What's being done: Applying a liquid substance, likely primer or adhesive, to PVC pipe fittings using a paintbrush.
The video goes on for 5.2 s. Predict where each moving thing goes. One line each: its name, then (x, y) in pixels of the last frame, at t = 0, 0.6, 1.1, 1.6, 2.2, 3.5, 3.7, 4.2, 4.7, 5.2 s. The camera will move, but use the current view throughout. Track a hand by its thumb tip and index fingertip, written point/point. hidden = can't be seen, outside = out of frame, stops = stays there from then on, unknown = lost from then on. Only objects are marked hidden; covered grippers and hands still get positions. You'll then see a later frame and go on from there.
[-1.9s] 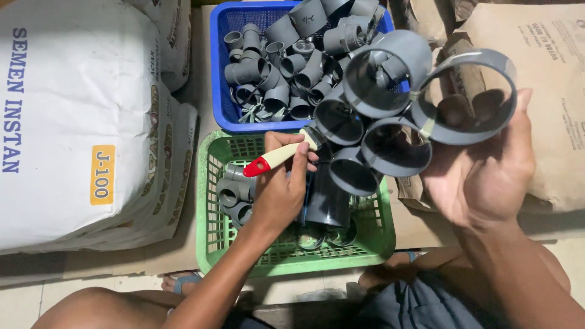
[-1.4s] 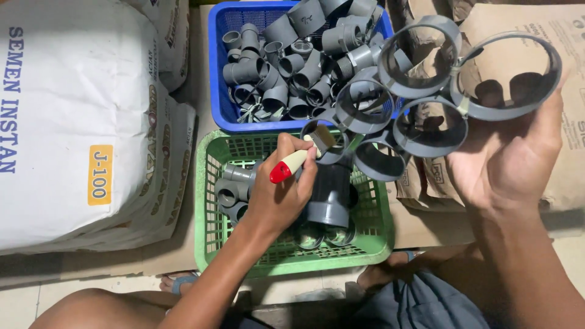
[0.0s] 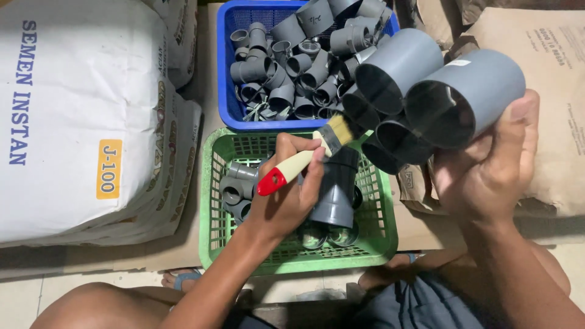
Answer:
cream paintbrush with red tip: (303, 158) (302, 155) (315, 161) (315, 162) (304, 161) (307, 166) (317, 178) (323, 173) stops
tied bundle of gray PVC couplings: (425, 101) (421, 105) (428, 103) (420, 110) (420, 109) (422, 106) (411, 110) (416, 106) (394, 119) (387, 122)
left hand: (320, 156)/(315, 147) (322, 155)/(316, 148) (331, 162)/(322, 163) (330, 162)/(325, 160) (326, 160)/(322, 155) (329, 162)/(323, 158) (337, 178)/(333, 163) (342, 175)/(335, 170) (345, 179)/(340, 173) (341, 174)/(337, 172)
right hand: (518, 104)/(502, 92) (512, 104)/(509, 83) (531, 97)/(503, 73) (524, 100)/(493, 74) (508, 105)/(493, 88) (518, 99)/(492, 78) (489, 106)/(474, 96) (500, 98)/(484, 97) (481, 105)/(475, 92) (474, 107)/(460, 113)

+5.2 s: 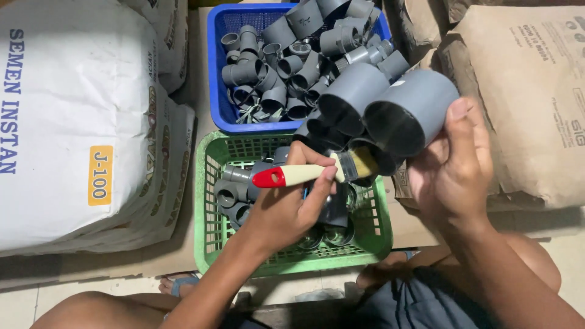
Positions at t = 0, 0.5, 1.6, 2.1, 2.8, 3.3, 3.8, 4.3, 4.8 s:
cream paintbrush with red tip: (316, 171) (289, 160) (309, 162) (280, 151) (290, 162) (290, 156) (289, 157) (291, 158) (278, 145)
tied bundle of gray PVC couplings: (375, 121) (358, 132) (374, 128) (362, 132) (382, 116) (387, 118) (388, 117) (377, 124) (374, 129)
left hand: (331, 174)/(327, 171) (305, 156)/(305, 154) (323, 159)/(326, 152) (294, 145)/(298, 141) (311, 161)/(310, 147) (310, 156)/(311, 146) (310, 155)/(309, 150) (311, 157)/(310, 150) (293, 141)/(293, 136)
right hand: (458, 104)/(445, 110) (412, 120)/(408, 129) (444, 109)/(437, 123) (416, 125)/(413, 141) (440, 116)/(438, 133) (448, 108)/(445, 125) (452, 104)/(451, 115) (447, 108)/(443, 121) (448, 114)/(444, 121)

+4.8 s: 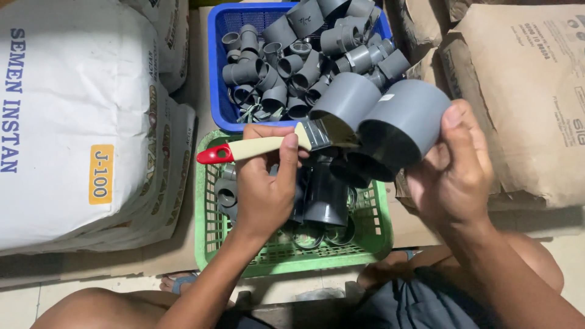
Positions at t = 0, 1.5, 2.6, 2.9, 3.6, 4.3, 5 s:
cream paintbrush with red tip: (277, 143) (285, 151) (307, 171) (268, 136) (247, 133) (274, 149) (276, 166)
tied bundle of gray PVC couplings: (373, 128) (356, 137) (361, 138) (364, 130) (367, 156) (365, 165) (361, 148)
left hand: (292, 140)/(292, 135) (306, 150)/(304, 142) (326, 166)/(321, 166) (284, 130)/(281, 126) (275, 128)/(274, 134) (284, 140)/(300, 158) (291, 156)/(301, 162)
right hand: (447, 113)/(443, 120) (421, 114)/(404, 113) (423, 121)/(416, 136) (430, 118)/(413, 135) (420, 136)/(421, 156) (404, 134)/(404, 163) (402, 122)/(402, 152)

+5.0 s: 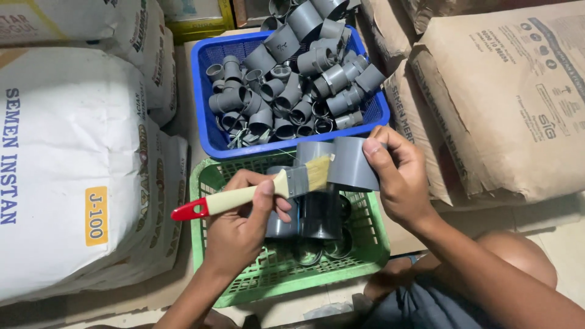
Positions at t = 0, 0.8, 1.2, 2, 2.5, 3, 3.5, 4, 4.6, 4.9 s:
cream paintbrush with red tip: (256, 193) (290, 201) (301, 200) (380, 145) (327, 195) (344, 172) (353, 151) (335, 168) (368, 147) (369, 141)
tied bundle of gray PVC couplings: (336, 166) (320, 200) (311, 199) (285, 192) (268, 173) (271, 172) (265, 185) (254, 200) (260, 194) (263, 196)
left hand: (268, 182)/(280, 186) (304, 196)/(302, 228) (314, 191)/(316, 220) (285, 174)/(287, 152) (245, 154)/(241, 142) (246, 152)/(242, 143) (240, 157)/(245, 141) (231, 149)/(223, 148) (221, 144)/(229, 142) (222, 145)/(248, 157)
right hand: (370, 139)/(374, 166) (317, 179)/(325, 192) (312, 184)/(300, 172) (405, 124)/(392, 132) (348, 220)/(329, 208) (360, 192)/(344, 185) (376, 165)/(360, 153) (353, 164)/(338, 162) (394, 123)/(373, 135) (370, 131)/(350, 134)

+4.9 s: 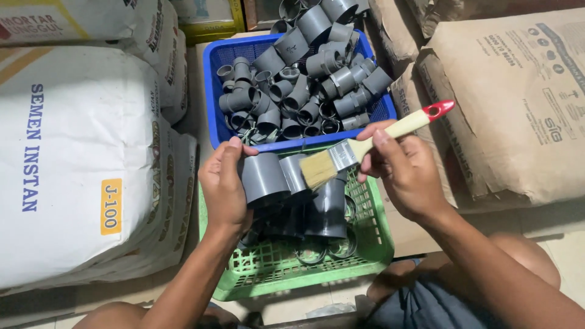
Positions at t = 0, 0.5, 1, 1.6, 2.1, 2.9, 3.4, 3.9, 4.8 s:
cream paintbrush with red tip: (377, 141) (364, 142) (383, 137) (374, 160) (378, 148) (385, 138) (396, 143) (391, 156) (414, 158)
tied bundle of gray PVC couplings: (272, 192) (272, 184) (294, 173) (281, 177) (291, 176) (328, 188) (299, 187) (296, 184) (296, 176)
left hand: (235, 141)/(259, 154) (247, 135)/(254, 144) (268, 128)/(266, 129) (227, 126)/(230, 131) (241, 125)/(241, 131) (317, 162)/(304, 188) (288, 147)/(290, 181) (276, 144)/(282, 175) (268, 139)/(283, 156)
right hand: (377, 131)/(358, 133) (359, 139)/(345, 143) (385, 129)/(369, 132) (368, 156)/(354, 155) (376, 149)/(361, 135) (394, 136)/(370, 131) (410, 131)/(377, 130) (400, 143)/(372, 152) (428, 146)/(399, 151)

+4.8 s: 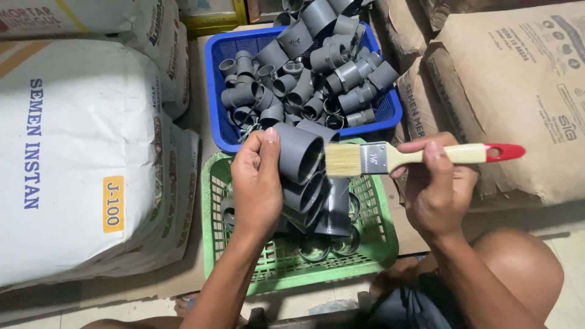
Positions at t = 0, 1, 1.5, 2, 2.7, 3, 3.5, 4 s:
cream paintbrush with red tip: (422, 156) (392, 155) (412, 159) (367, 183) (380, 171) (377, 174) (392, 163) (388, 153)
tied bundle of gray PVC couplings: (300, 174) (301, 162) (295, 164) (290, 155) (289, 155) (292, 159) (300, 161) (305, 162)
left hand: (270, 136)/(286, 154) (294, 141)/(300, 148) (277, 136)/(288, 143) (260, 124)/(275, 129) (257, 126)/(270, 132) (260, 125)/(273, 132) (285, 136)/(291, 146) (300, 142)/(303, 156)
right hand: (437, 144)/(406, 149) (385, 150)/(366, 144) (429, 145)/(393, 157) (353, 183)/(339, 179) (372, 168)/(348, 171) (367, 172)/(354, 168) (390, 164)/(371, 158) (392, 151)/(371, 149)

